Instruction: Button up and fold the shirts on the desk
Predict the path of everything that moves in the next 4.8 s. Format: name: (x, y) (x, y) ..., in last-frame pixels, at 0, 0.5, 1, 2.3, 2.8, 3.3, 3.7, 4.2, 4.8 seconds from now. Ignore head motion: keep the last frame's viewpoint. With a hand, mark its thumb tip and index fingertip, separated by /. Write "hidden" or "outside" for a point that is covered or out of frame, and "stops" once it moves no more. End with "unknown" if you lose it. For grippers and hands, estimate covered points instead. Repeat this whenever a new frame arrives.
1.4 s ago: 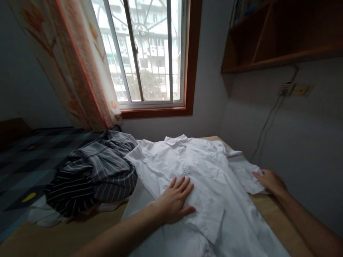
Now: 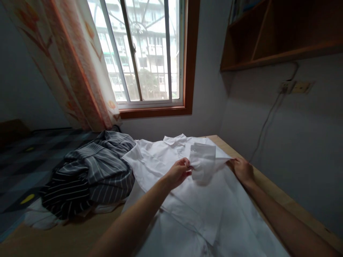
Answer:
white button-up shirt: (190, 194) (191, 195) (192, 195) (191, 195) (189, 193) (187, 195) (191, 194) (205, 194) (205, 194)
left hand: (191, 170)/(187, 167) (207, 178)/(198, 163) (168, 156)/(162, 162) (219, 114)/(212, 115) (177, 178)/(175, 173) (161, 194)/(164, 182) (182, 223)/(185, 194) (206, 229)/(201, 194) (194, 213)/(190, 183)
right hand: (233, 159)/(230, 159) (228, 163)/(223, 159) (233, 160)/(234, 159) (210, 163)/(206, 158) (211, 211)/(201, 197) (209, 158)/(210, 152) (217, 157)/(220, 152) (230, 155)/(231, 151) (210, 164)/(212, 157)

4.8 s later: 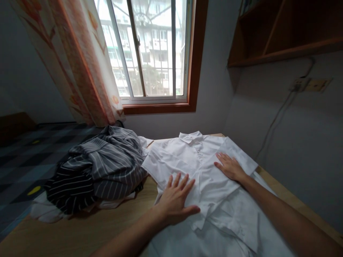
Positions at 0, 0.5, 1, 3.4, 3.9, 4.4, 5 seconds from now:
white button-up shirt: (210, 193) (212, 194) (211, 195) (223, 201) (223, 195) (222, 190) (207, 188)
left hand: (200, 212)/(195, 181) (189, 225)/(189, 190) (164, 170)/(159, 158) (173, 137)/(174, 132) unknown
right hand: (215, 163)/(217, 155) (223, 159)/(228, 152) (179, 232)/(174, 195) outside unknown

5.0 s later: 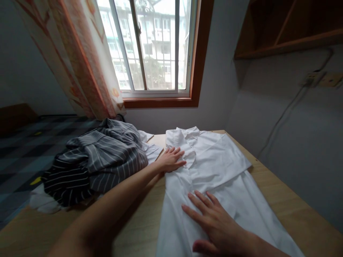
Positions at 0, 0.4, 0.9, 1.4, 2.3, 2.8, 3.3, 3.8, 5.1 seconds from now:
white button-up shirt: (206, 186) (202, 182) (201, 178) (201, 178) (202, 180) (202, 179) (203, 185) (205, 190) (205, 196)
left hand: (186, 162)/(185, 152) (180, 139)/(172, 133) (182, 145)/(177, 138) (183, 145)/(179, 139) (179, 142)/(179, 138) (182, 140)/(181, 136) (184, 167)/(177, 156) (169, 168)/(169, 163) (164, 192)/(162, 185)
right hand: (194, 251)/(183, 208) (191, 140)/(187, 134) (186, 128)/(185, 129) (183, 140)/(180, 138) (187, 147)/(189, 148) (191, 149)/(190, 147) (189, 151)/(188, 146) (192, 155)/(192, 150) (185, 164)/(184, 158)

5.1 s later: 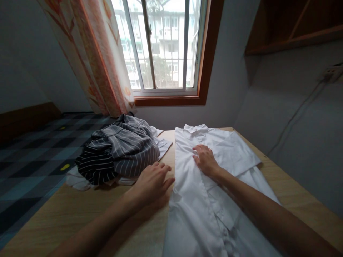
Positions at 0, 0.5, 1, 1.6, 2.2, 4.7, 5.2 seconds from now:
white button-up shirt: (212, 183) (211, 183) (211, 183) (205, 181) (203, 184) (195, 179) (193, 172)
left hand: (174, 177)/(173, 172) (185, 161)/(185, 152) (186, 161)/(186, 153) (187, 153)/(185, 143) (184, 151)/(182, 143) (199, 153)/(195, 145) (203, 152)/(201, 141)
right hand: (193, 155)/(192, 150) (184, 248)/(167, 215) outside/(161, 234) (172, 208)/(169, 176) outside unknown

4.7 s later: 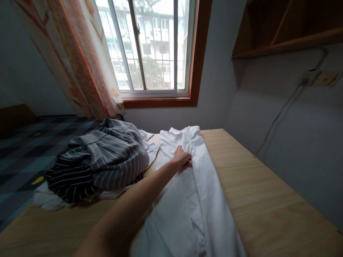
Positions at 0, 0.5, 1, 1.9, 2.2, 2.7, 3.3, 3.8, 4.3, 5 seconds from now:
white button-up shirt: (188, 186) (185, 178) (186, 174) (187, 172) (186, 171) (184, 170) (185, 186) (185, 191) (182, 192) (181, 192)
left hand: (191, 158)/(187, 150) (195, 158)/(193, 145) (182, 134)/(185, 132) (184, 133)/(187, 127) (184, 137)/(191, 136) (185, 132)/(183, 131) (192, 152)/(188, 143) (190, 151)/(187, 143) (200, 203)/(202, 201) (200, 218)/(195, 201)

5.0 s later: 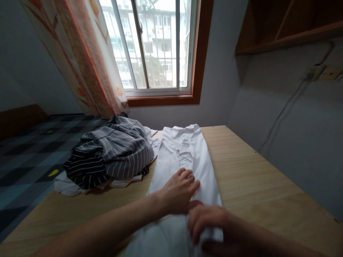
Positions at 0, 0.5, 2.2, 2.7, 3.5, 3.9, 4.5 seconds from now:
white button-up shirt: (183, 182) (184, 176) hidden hidden (190, 168) (190, 167) (186, 169)
left hand: (201, 204)/(196, 189) (199, 238)/(214, 212) unknown
right hand: (196, 239)/(190, 236) (187, 161)/(185, 148) unknown

